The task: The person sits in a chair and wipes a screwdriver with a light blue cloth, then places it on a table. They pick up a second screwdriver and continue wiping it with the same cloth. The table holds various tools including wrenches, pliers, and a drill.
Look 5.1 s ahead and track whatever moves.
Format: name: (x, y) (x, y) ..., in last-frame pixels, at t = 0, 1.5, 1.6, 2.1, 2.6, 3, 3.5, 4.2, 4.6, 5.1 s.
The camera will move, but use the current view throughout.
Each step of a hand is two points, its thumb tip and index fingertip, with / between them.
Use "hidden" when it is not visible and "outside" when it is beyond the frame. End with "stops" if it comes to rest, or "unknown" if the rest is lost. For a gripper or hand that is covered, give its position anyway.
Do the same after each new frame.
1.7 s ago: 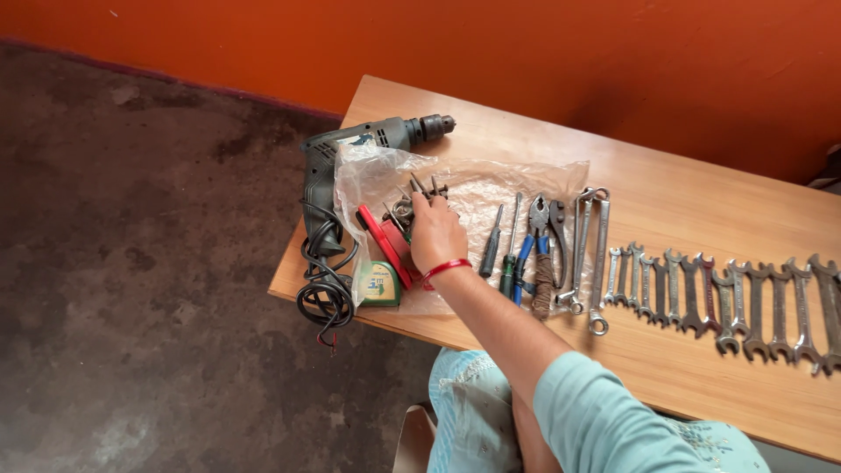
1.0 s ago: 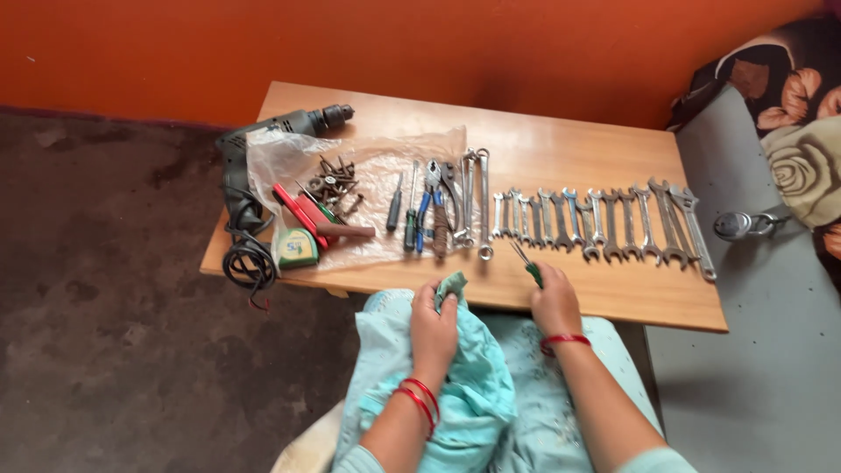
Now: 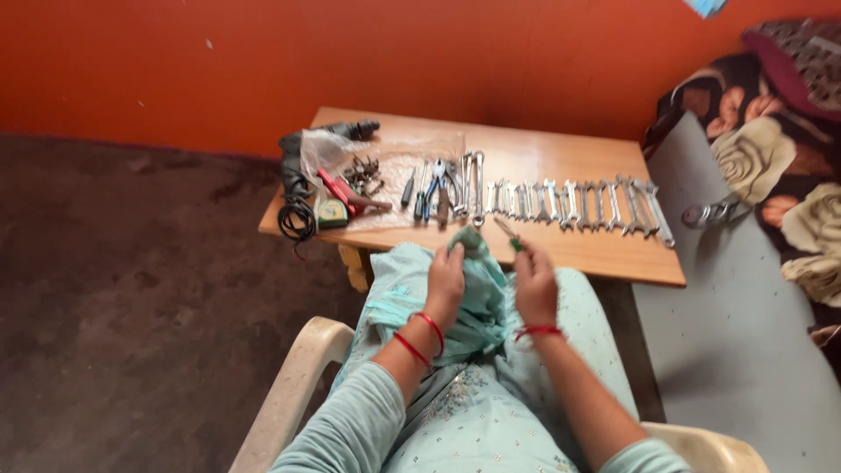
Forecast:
green-handled screwdriver: (514, 242) (459, 306) (450, 308) (453, 307) (455, 302) (458, 301) (471, 296) (464, 300) (455, 304) (457, 310)
light blue cloth: (447, 302) (413, 325) (410, 325) (404, 330) (409, 328) (404, 317) (407, 332) (402, 330) stops
left hand: (456, 247)/(464, 245) (449, 285)/(458, 290) (437, 281)/(445, 285) (443, 289)/(451, 297) (443, 284)/(450, 286) (425, 275)/(434, 278) (451, 289)/(453, 290) (448, 296)/(448, 287) (438, 289)/(440, 278) (433, 295)/(439, 281)
right hand: (522, 257)/(521, 248) (457, 313)/(460, 297) (452, 317)/(454, 302) (451, 316)/(455, 297) (453, 310)/(458, 292) (457, 311)/(460, 296) (471, 302)/(475, 294) (465, 306)/(465, 299) (459, 310)/(461, 305) (457, 319)/(459, 309)

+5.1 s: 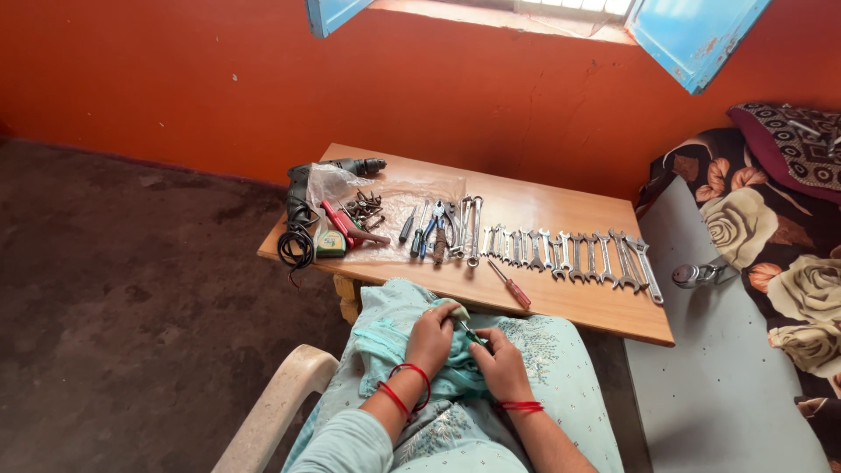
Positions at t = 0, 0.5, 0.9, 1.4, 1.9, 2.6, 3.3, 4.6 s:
left hand: (451, 319)/(459, 306) (454, 319)/(461, 305) (456, 317)/(463, 304) (462, 322)/(466, 316) (465, 330)/(467, 321) (456, 317)/(460, 310) (456, 317)/(456, 303) (471, 333)/(477, 322)

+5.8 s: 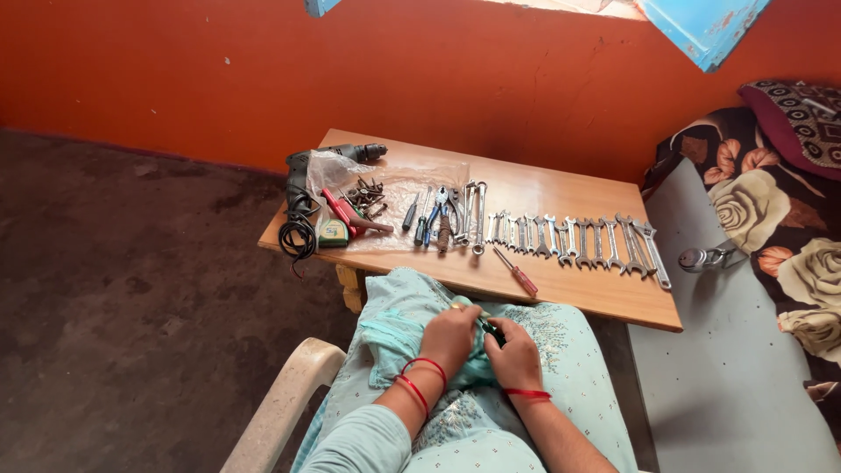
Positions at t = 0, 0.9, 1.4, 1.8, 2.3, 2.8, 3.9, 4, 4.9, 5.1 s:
left hand: (473, 322)/(478, 312) (468, 309)/(469, 297) (482, 328)/(493, 314) (478, 328)/(491, 315) (472, 315)/(477, 301) (481, 325)/(490, 312) (480, 333)/(489, 322) (478, 330)/(485, 320) (472, 323)/(480, 312) (474, 324)/(482, 312)
right hand: (488, 336)/(493, 320) (493, 326)/(493, 321) (493, 325)/(490, 321) (490, 330)/(486, 329) (500, 320)/(489, 322) (502, 317)/(488, 319) (489, 331)/(487, 326) stops

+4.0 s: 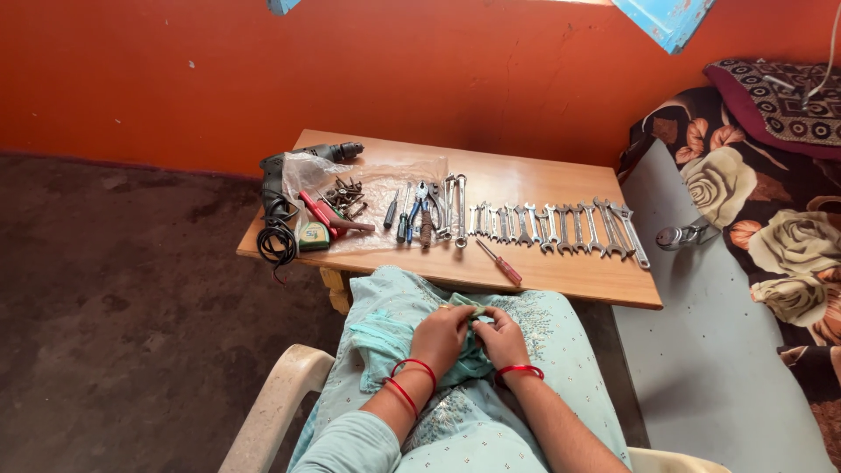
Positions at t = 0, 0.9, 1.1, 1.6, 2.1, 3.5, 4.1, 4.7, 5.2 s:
green-handled screwdriver: (484, 318) (474, 317) (474, 317) (476, 321) (476, 315) (468, 326) (469, 321) (470, 324) (462, 314)
left hand: (466, 320)/(472, 309) (460, 313)/(467, 301) (461, 314)/(469, 302) (460, 303)/(462, 307) (455, 300)/(455, 302) (449, 298)/(457, 306) (453, 299)/(460, 307) (443, 293)/(449, 299) (449, 297)/(455, 302)
right hand: (476, 322)/(475, 313) (478, 321)/(473, 319) (478, 320)/(474, 320) (472, 325)/(473, 320) (471, 318)/(474, 312) (462, 328)/(465, 312) (462, 324)/(467, 309) (458, 325)/(467, 312) (463, 317)/(464, 314)

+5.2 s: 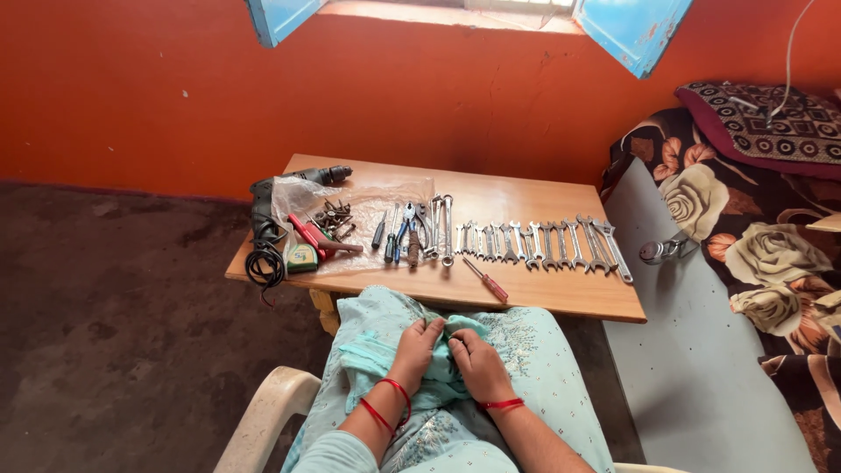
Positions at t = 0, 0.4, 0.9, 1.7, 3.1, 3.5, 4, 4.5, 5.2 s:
green-handled screwdriver: (451, 338) (445, 344) (444, 349) (527, 332) (533, 353) (568, 317) (544, 343) (524, 329) (525, 334)
light blue cloth: (401, 357) (389, 356) (391, 357) (396, 350) (433, 368) (433, 361) (435, 357) (432, 355) (435, 364)
left hand: (438, 319)/(445, 324) (418, 310)/(426, 315) (418, 312)/(428, 318) (424, 317)/(417, 309) (539, 364)/(527, 358) (493, 325)/(485, 306) (535, 342)/(544, 318) (509, 321)/(512, 299) (532, 346)/(531, 337)
right hand: (452, 340)/(453, 337) (443, 352)/(450, 345) (442, 355)/(451, 346) (530, 343)/(527, 341) (553, 358)/(532, 327) (580, 344)/(567, 329) (550, 339)/(539, 352) (541, 346)/(525, 346) (536, 352)/(526, 353)

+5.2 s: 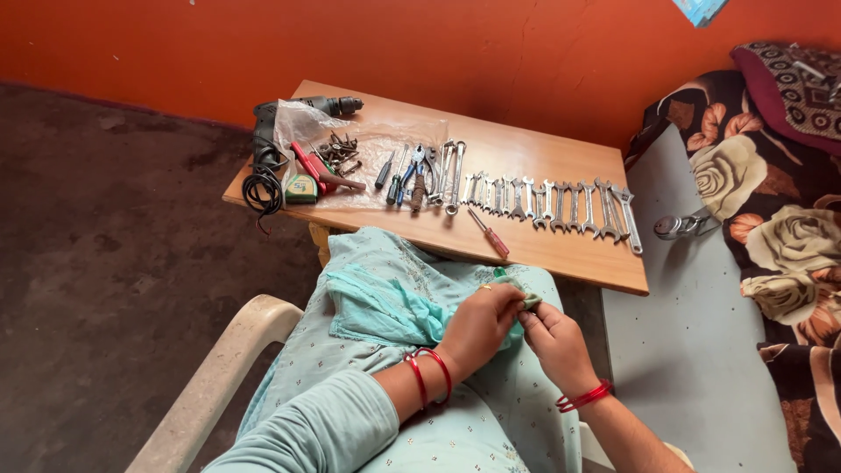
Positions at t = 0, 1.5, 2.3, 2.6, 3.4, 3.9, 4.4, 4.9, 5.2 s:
green-handled screwdriver: (515, 294) (498, 300) (521, 287) (514, 291) (515, 300) (512, 301) (511, 306) (507, 299) (504, 300)
left hand: (518, 305)/(519, 297) (486, 254)/(503, 271) (512, 309)/(525, 286) (495, 282)/(501, 258) (505, 286)/(511, 279) (492, 281)/(503, 269) (493, 293)/(504, 280) (490, 271)/(494, 261) (494, 271)/(489, 261)
right hand: (524, 313)/(514, 314) (516, 320)/(505, 313) (528, 310)/(517, 322) (522, 316)/(511, 323) (520, 318)/(508, 326) (516, 322)/(507, 331) (513, 325)/(507, 335) (517, 320)/(511, 329) (511, 324)/(509, 343)

